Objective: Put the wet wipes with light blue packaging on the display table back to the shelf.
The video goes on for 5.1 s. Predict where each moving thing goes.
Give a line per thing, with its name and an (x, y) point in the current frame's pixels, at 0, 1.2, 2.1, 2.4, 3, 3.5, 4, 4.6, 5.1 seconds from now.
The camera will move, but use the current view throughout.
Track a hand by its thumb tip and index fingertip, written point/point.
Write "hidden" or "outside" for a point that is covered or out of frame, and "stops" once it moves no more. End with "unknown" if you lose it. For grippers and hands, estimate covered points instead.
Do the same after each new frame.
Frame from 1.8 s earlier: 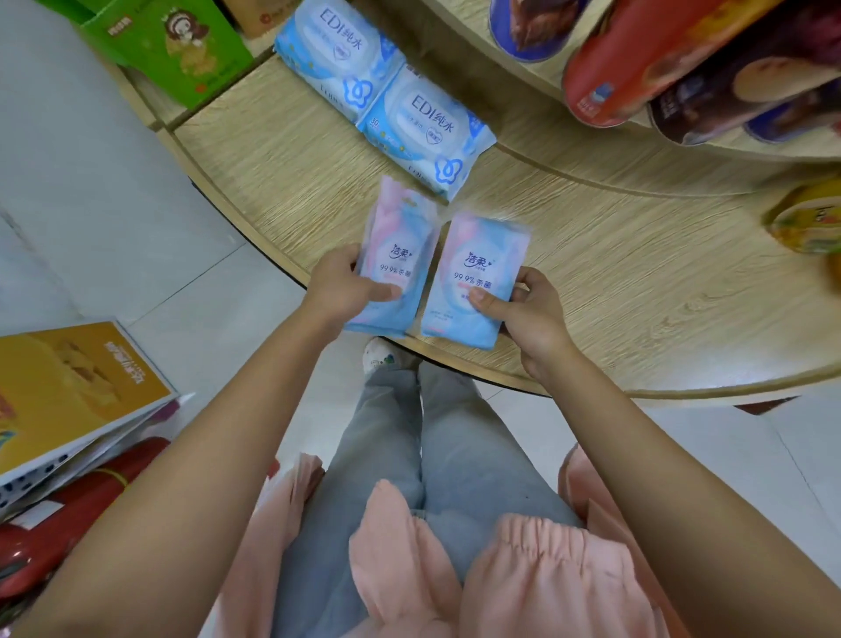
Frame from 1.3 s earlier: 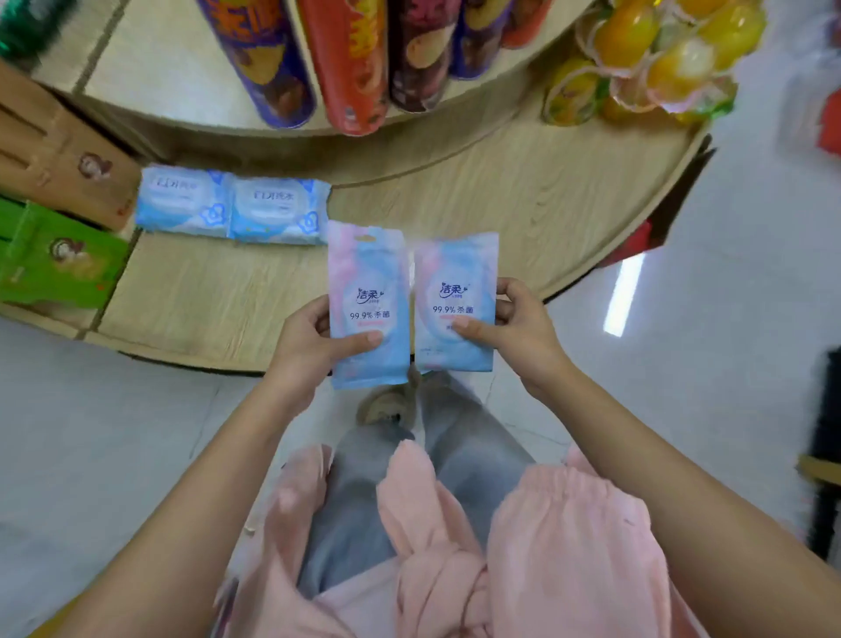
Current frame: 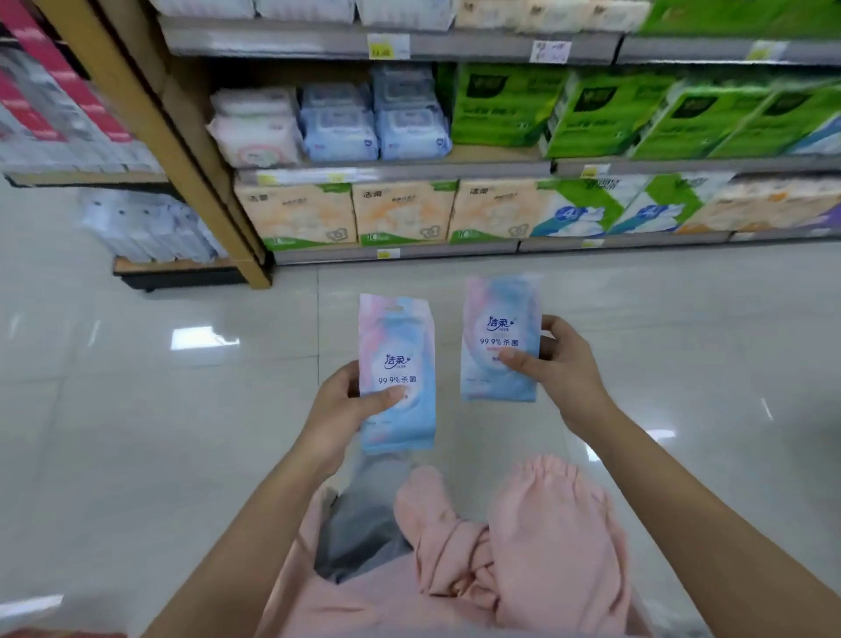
light blue and pink wet wipes pack: (397, 374) outside outside outside outside hidden hidden hidden hidden
light blue and pink wet wipes pack: (501, 338) outside outside outside outside outside outside outside hidden
left hand: (406, 398)/(396, 373) outside outside outside outside outside outside outside (506, 124)/(499, 117)
right hand: (500, 354)/(519, 328) outside outside outside outside outside outside outside (503, 102)/(500, 115)

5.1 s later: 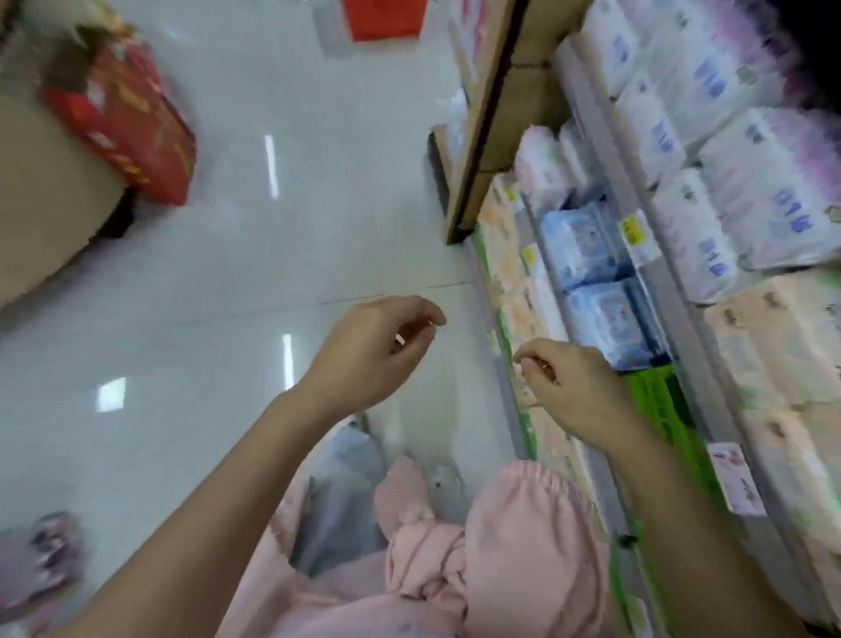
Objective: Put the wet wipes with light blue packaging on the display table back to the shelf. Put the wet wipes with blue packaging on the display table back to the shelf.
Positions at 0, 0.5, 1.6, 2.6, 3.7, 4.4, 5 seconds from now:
left hand: (412, 330)/(428, 324) outside outside outside outside outside outside
right hand: (508, 355)/(499, 359) (124, 294)/(127, 296) outside outside outside outside outside

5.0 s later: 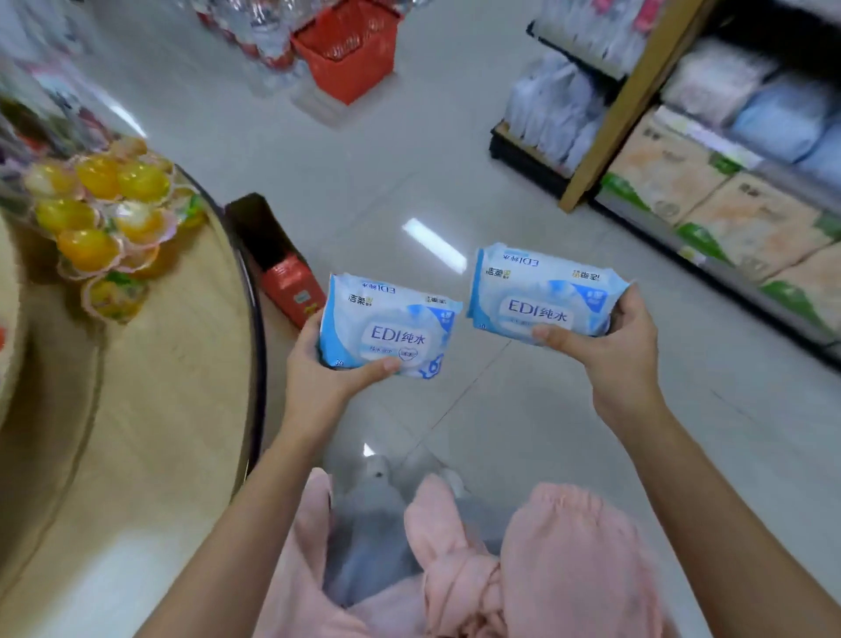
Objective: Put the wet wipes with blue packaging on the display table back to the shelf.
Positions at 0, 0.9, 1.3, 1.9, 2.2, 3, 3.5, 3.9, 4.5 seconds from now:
blue EDI wet wipes pack: (388, 329) outside outside outside outside outside outside outside outside
blue EDI wet wipes pack: (544, 300) outside outside outside outside outside outside outside outside
left hand: (410, 366)/(372, 317) (804, 95)/(781, 82) outside outside outside outside outside outside outside
right hand: (544, 334)/(588, 284) outside outside outside outside outside outside outside outside

